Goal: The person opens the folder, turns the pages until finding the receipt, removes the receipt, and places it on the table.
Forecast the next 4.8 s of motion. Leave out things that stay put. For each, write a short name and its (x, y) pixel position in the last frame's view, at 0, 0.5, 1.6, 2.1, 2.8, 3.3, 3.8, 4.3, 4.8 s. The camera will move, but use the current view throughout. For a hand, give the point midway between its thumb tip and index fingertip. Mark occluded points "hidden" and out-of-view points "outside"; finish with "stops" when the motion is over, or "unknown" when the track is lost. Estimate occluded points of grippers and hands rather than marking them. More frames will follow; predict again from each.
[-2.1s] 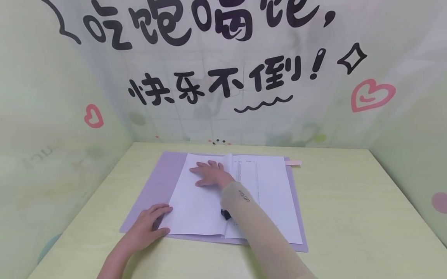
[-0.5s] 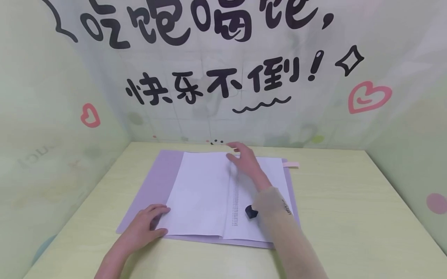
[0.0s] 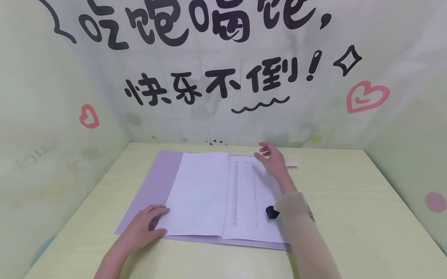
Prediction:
right hand: (251, 149) (263, 157) (274, 168) (274, 169) (273, 169) (272, 169) (272, 171) (273, 167) (274, 164)

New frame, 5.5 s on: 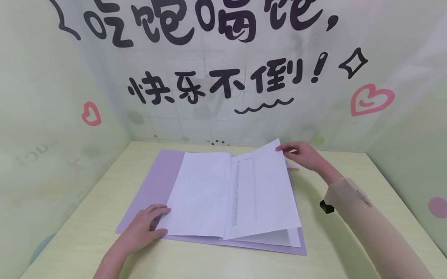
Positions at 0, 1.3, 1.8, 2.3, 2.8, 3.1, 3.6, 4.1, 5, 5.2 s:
white page with printed table: (261, 190) (233, 181) (225, 183) (210, 187) (196, 192) (193, 194) (198, 196) stops
right hand: (274, 152) (229, 128) (214, 128) (197, 138) (184, 153) (184, 163) (184, 172) (184, 176) stops

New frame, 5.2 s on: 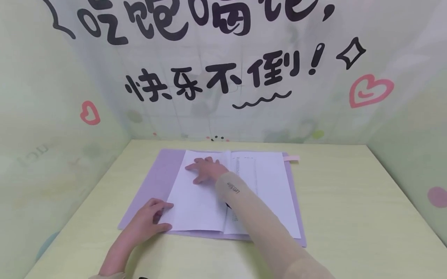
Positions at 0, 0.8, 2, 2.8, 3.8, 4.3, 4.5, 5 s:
right hand: (185, 175) (185, 175) (225, 150) (266, 151) (276, 165) stops

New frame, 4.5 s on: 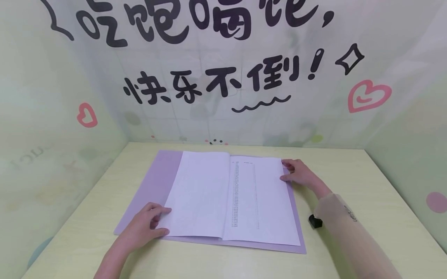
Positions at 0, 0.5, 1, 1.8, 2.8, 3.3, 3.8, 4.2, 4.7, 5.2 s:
white page with printed table: (260, 198) (260, 198) (260, 198) (260, 197) (261, 193) (260, 189) (255, 186) (242, 184) (226, 182) (213, 189)
right hand: (275, 169) (274, 169) (273, 166) (275, 159) (273, 159) (271, 150) (262, 141) (248, 133) (222, 128) (201, 133)

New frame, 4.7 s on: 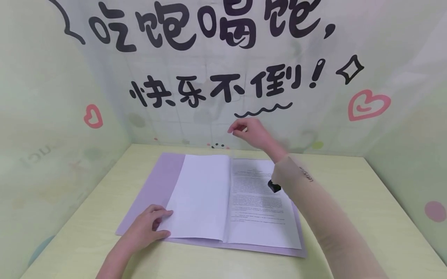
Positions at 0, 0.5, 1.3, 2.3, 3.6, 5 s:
white page with printed table: (230, 184) (217, 190) (195, 197) (199, 198) stops
right hand: (225, 132) (205, 137) (185, 160) (183, 175) (184, 181) (247, 154)

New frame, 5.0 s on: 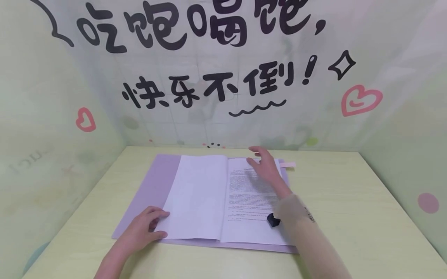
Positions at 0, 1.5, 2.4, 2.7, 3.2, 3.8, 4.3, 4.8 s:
right hand: (242, 153) (270, 174) (269, 172) (270, 173) (270, 175) (271, 167) (271, 167) (269, 160)

